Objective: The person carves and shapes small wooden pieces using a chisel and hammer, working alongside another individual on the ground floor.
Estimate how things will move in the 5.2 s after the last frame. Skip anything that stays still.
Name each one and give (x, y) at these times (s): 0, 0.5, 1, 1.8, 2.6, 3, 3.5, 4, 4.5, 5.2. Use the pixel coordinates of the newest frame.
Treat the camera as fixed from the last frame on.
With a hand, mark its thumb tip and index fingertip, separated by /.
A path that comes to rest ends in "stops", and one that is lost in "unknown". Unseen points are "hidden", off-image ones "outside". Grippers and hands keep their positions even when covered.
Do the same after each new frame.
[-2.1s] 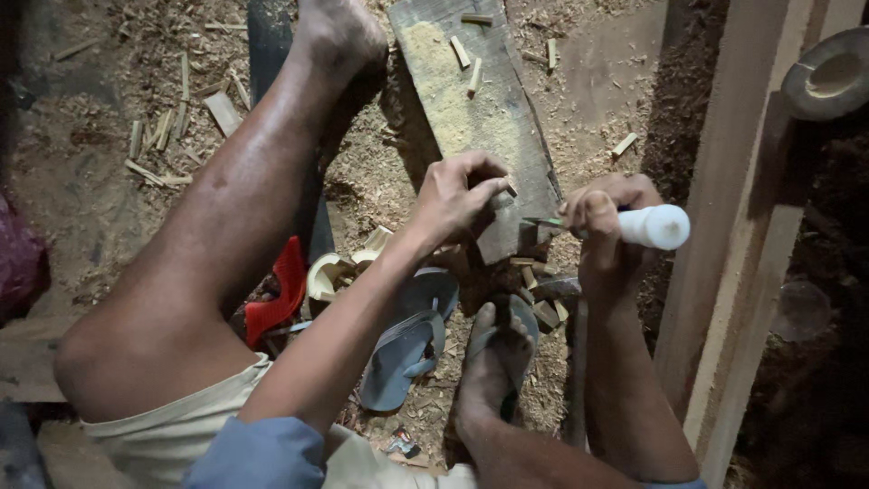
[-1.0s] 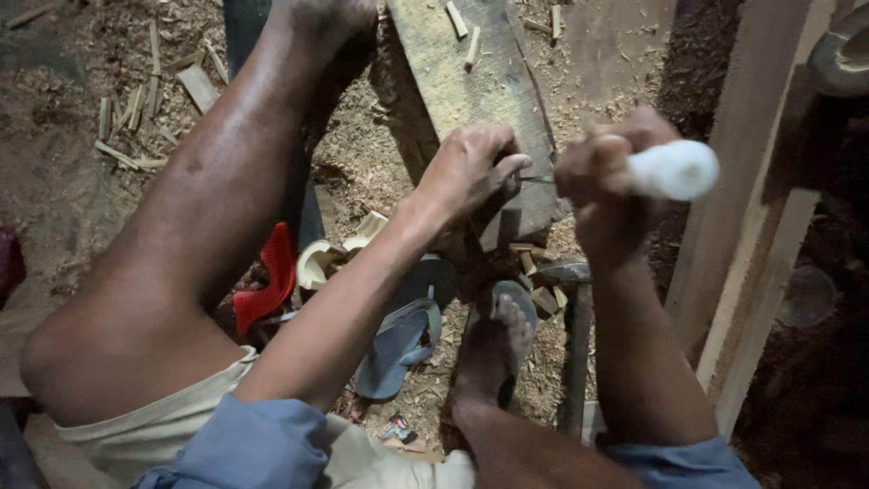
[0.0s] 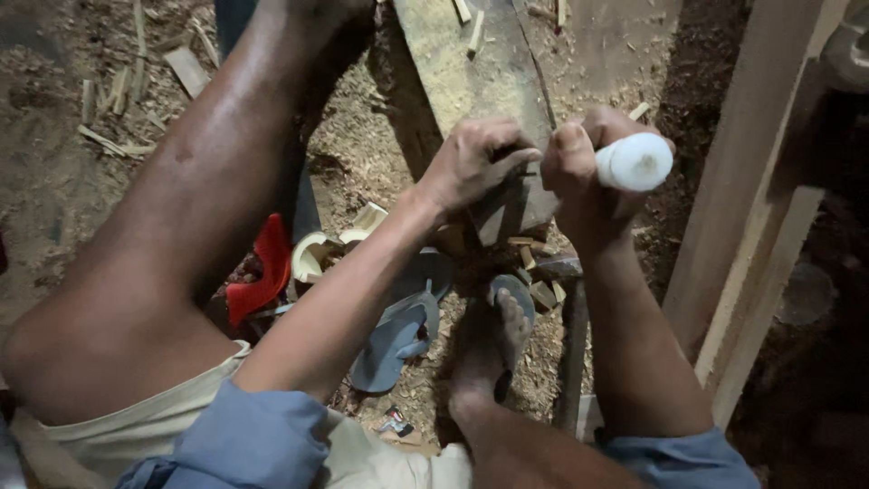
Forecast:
white-handled chisel: (597, 166) (617, 166) (687, 161) (595, 157) (599, 150) (657, 165) (574, 142) (630, 173) (639, 165) (600, 178)
thin bamboo peg: (525, 168) (520, 169) (543, 146) (520, 156) (515, 163) (516, 165) (517, 167) (518, 169) (519, 158) (513, 175)
left hand: (539, 150)/(527, 152) (534, 158)/(536, 153) (528, 151)/(535, 144) (527, 150)/(530, 146) (519, 150)/(525, 143) (523, 149)/(530, 142) (521, 139)/(527, 129) (517, 141)/(528, 138) (516, 146)/(528, 141) (505, 146)/(523, 137)
right hand: (579, 134)/(599, 178) (571, 121)/(588, 160) (552, 122)/(563, 157) (562, 122)/(577, 157) (579, 115)/(582, 143) (603, 128)/(590, 157) (552, 132)/(568, 131) (603, 144)/(592, 161) (555, 119)/(581, 160) (573, 139)/(583, 169)

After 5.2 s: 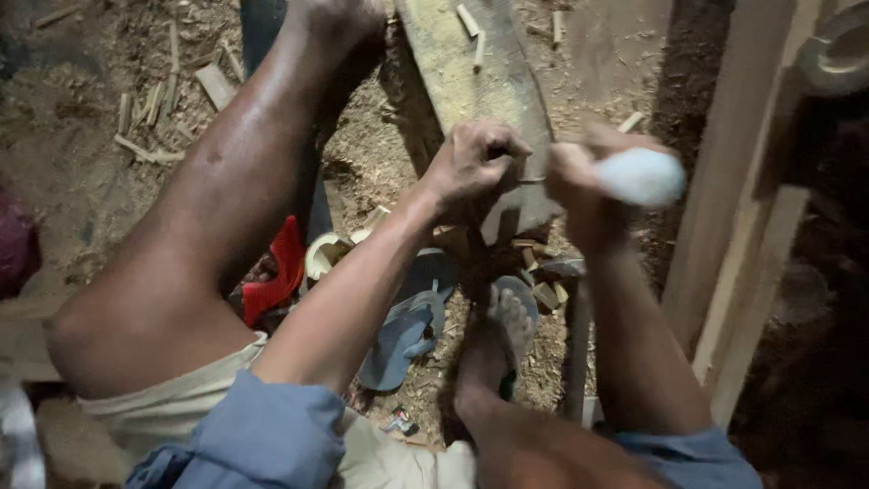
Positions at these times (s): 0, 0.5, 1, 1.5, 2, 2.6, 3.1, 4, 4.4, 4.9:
white-handled chisel: (597, 178) (634, 159) (625, 157) (572, 144) (617, 158) (602, 180) (558, 167) stops
thin bamboo peg: (517, 178) hidden hidden hidden (515, 161) (490, 189) (505, 224) hidden hidden hidden
left hand: (510, 150)/(527, 142) (510, 146)/(526, 141) (508, 150)/(523, 141) (512, 141)/(525, 130) (510, 142)/(523, 133) (476, 173)/(483, 173) (494, 216)/(494, 224) (499, 241)/(499, 236) (496, 243)/(496, 239) (502, 254)/(501, 221)
right hand: (573, 142)/(583, 171) (552, 129)/(562, 143) (583, 135)/(566, 149) (551, 119)/(563, 150) (595, 132)/(602, 158) (644, 193)/(599, 194) (539, 220)/(511, 223) (732, 263)/(730, 253) (522, 224)/(520, 213) (525, 232)/(522, 217)

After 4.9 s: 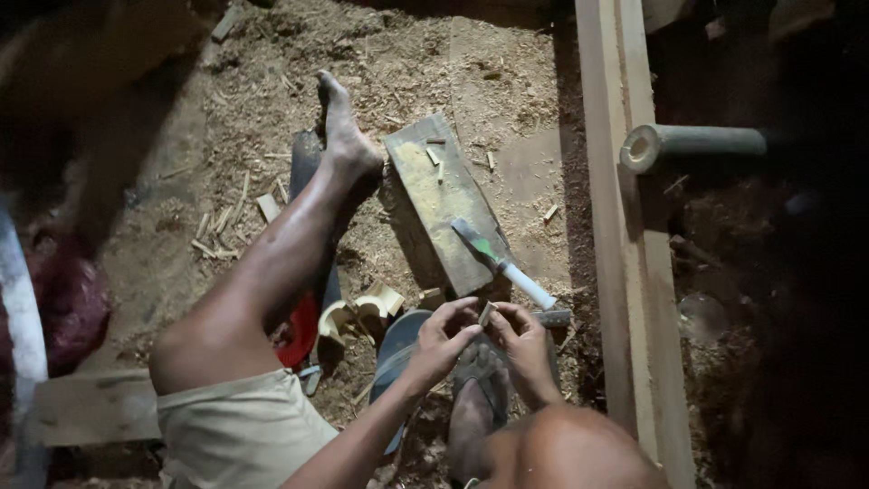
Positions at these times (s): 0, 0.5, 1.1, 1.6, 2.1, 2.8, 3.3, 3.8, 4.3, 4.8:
white-handled chisel: (504, 266) (504, 266) (510, 281) (530, 278) (540, 289) (541, 291) (542, 298) (596, 257) (570, 247) (570, 236)
short flat bamboo piece: (485, 314) (486, 311) (461, 299) (457, 293) (470, 302) (474, 261) (479, 262) (483, 264) (483, 269) (487, 272)
left hand: (475, 328)/(472, 304) (480, 334)/(481, 301) (460, 307)/(463, 291) (450, 294)/(459, 289) (463, 315)/(465, 297) (473, 266)/(466, 265) (478, 266)/(477, 263) (484, 266)/(487, 260) (496, 273)/(487, 258) (498, 272)/(488, 270)
right hand: (493, 315)/(491, 305) (491, 322)/(493, 307) (516, 296)/(524, 273) (550, 308)/(562, 292) (552, 298)/(568, 284) (550, 299)/(567, 287) (560, 283)/(575, 285) (625, 221)/(621, 230) (574, 215)/(572, 226) (567, 216)/(570, 215)

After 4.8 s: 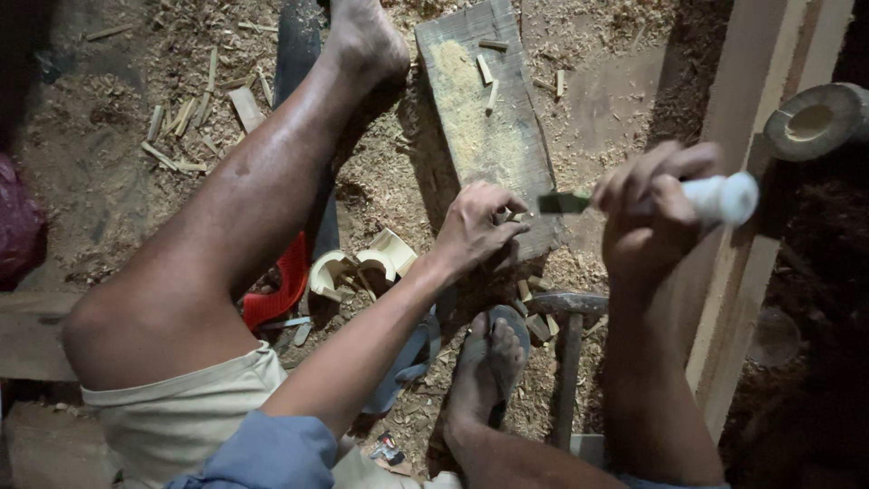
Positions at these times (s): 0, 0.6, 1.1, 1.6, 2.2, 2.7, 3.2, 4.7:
white-handled chisel: (646, 201) (619, 202) (594, 199) (591, 201) (634, 241) (622, 240) (637, 264) (602, 230)
short flat bamboo piece: (513, 216) (504, 217) (504, 219) (501, 222) (522, 215) (522, 210) (536, 208) (506, 220)
left hand: (528, 220)/(515, 215) (527, 226)/(511, 218) (526, 220)/(513, 217) (525, 220)/(512, 218) (532, 202)/(529, 207) (529, 213)/(526, 207) (531, 201)/(530, 198) (511, 226)/(516, 213)
right hand: (668, 183)/(669, 180) (606, 171)/(625, 169) (578, 163)/(590, 177) (577, 167)/(586, 179) (560, 198)/(576, 204) (576, 212)/(606, 217) (623, 257)/(623, 265) (585, 199)/(595, 223)

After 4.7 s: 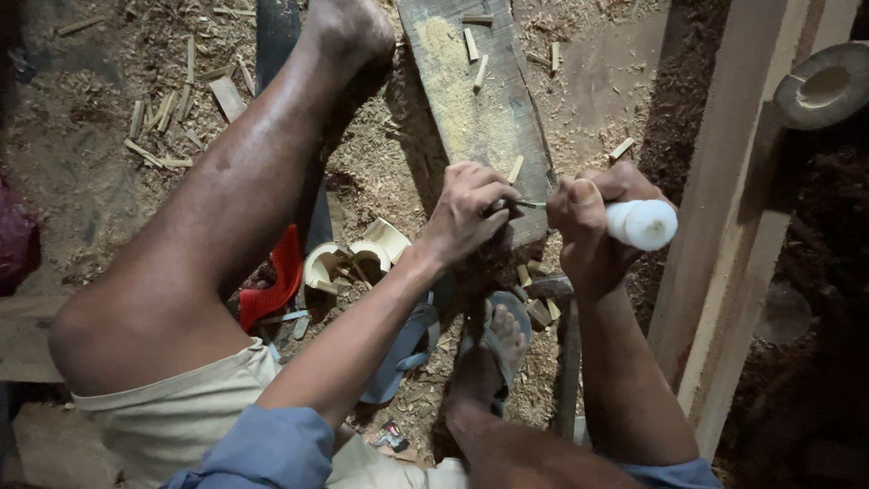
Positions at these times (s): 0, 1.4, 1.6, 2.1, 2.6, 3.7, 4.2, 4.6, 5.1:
white-handled chisel: (600, 216) (580, 223) (586, 233) (571, 221) (614, 221) (623, 213) (574, 221) (598, 215) (654, 214)
short flat bamboo piece: (502, 204) (510, 206) (515, 213) (510, 208) (496, 205) (516, 123) (542, 181) (533, 186) (512, 188)
left hand: (508, 210)/(513, 197) (507, 209)/(513, 206) (510, 218)/(513, 211) (507, 219)/(515, 197) (499, 213)/(493, 205) (511, 127)/(497, 127) (526, 173)/(524, 169) (522, 185)/(520, 171) (503, 185)/(515, 168)
right hand: (581, 183)/(592, 209) (566, 197)/(565, 212) (551, 187)/(551, 214) (563, 197)/(561, 201) (621, 189)/(626, 204) (625, 183)/(626, 196) (564, 192)/(560, 162) (594, 169)/(597, 156) (667, 187)/(667, 192)

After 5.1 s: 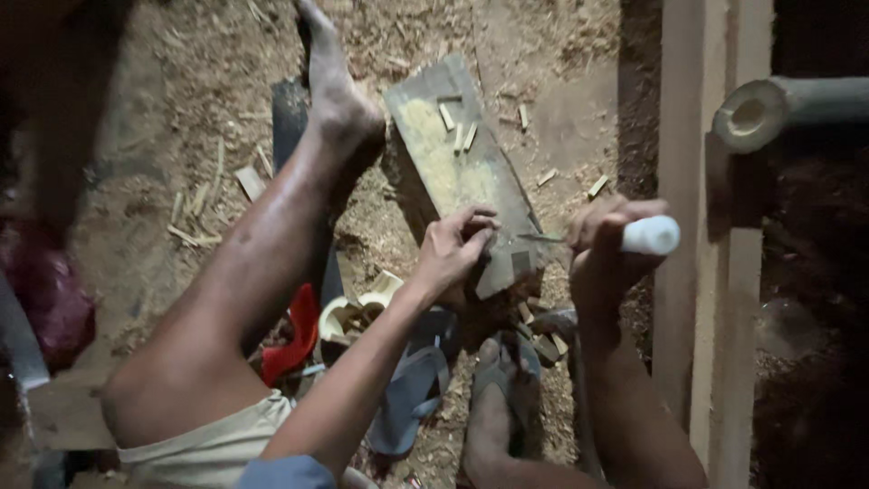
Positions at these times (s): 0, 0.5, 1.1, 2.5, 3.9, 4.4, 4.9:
white-handled chisel: (604, 238) (532, 231) (532, 228) (524, 227) (537, 211) (574, 227) (526, 221)
short flat bamboo piece: (493, 234) (499, 252) (497, 249) (491, 241) hidden (493, 241) (488, 241)
left hand: (484, 232)/(492, 216) (495, 242)/(492, 233) (500, 231)/(493, 233) (494, 226)/(492, 221) (486, 221)/(480, 215) stops
right hand: (607, 214)/(613, 218) (508, 209)/(525, 212) (516, 194)/(530, 211) (498, 197)/(521, 207) (532, 194)/(535, 204) (499, 211)/(517, 205) (503, 188)/(517, 208)

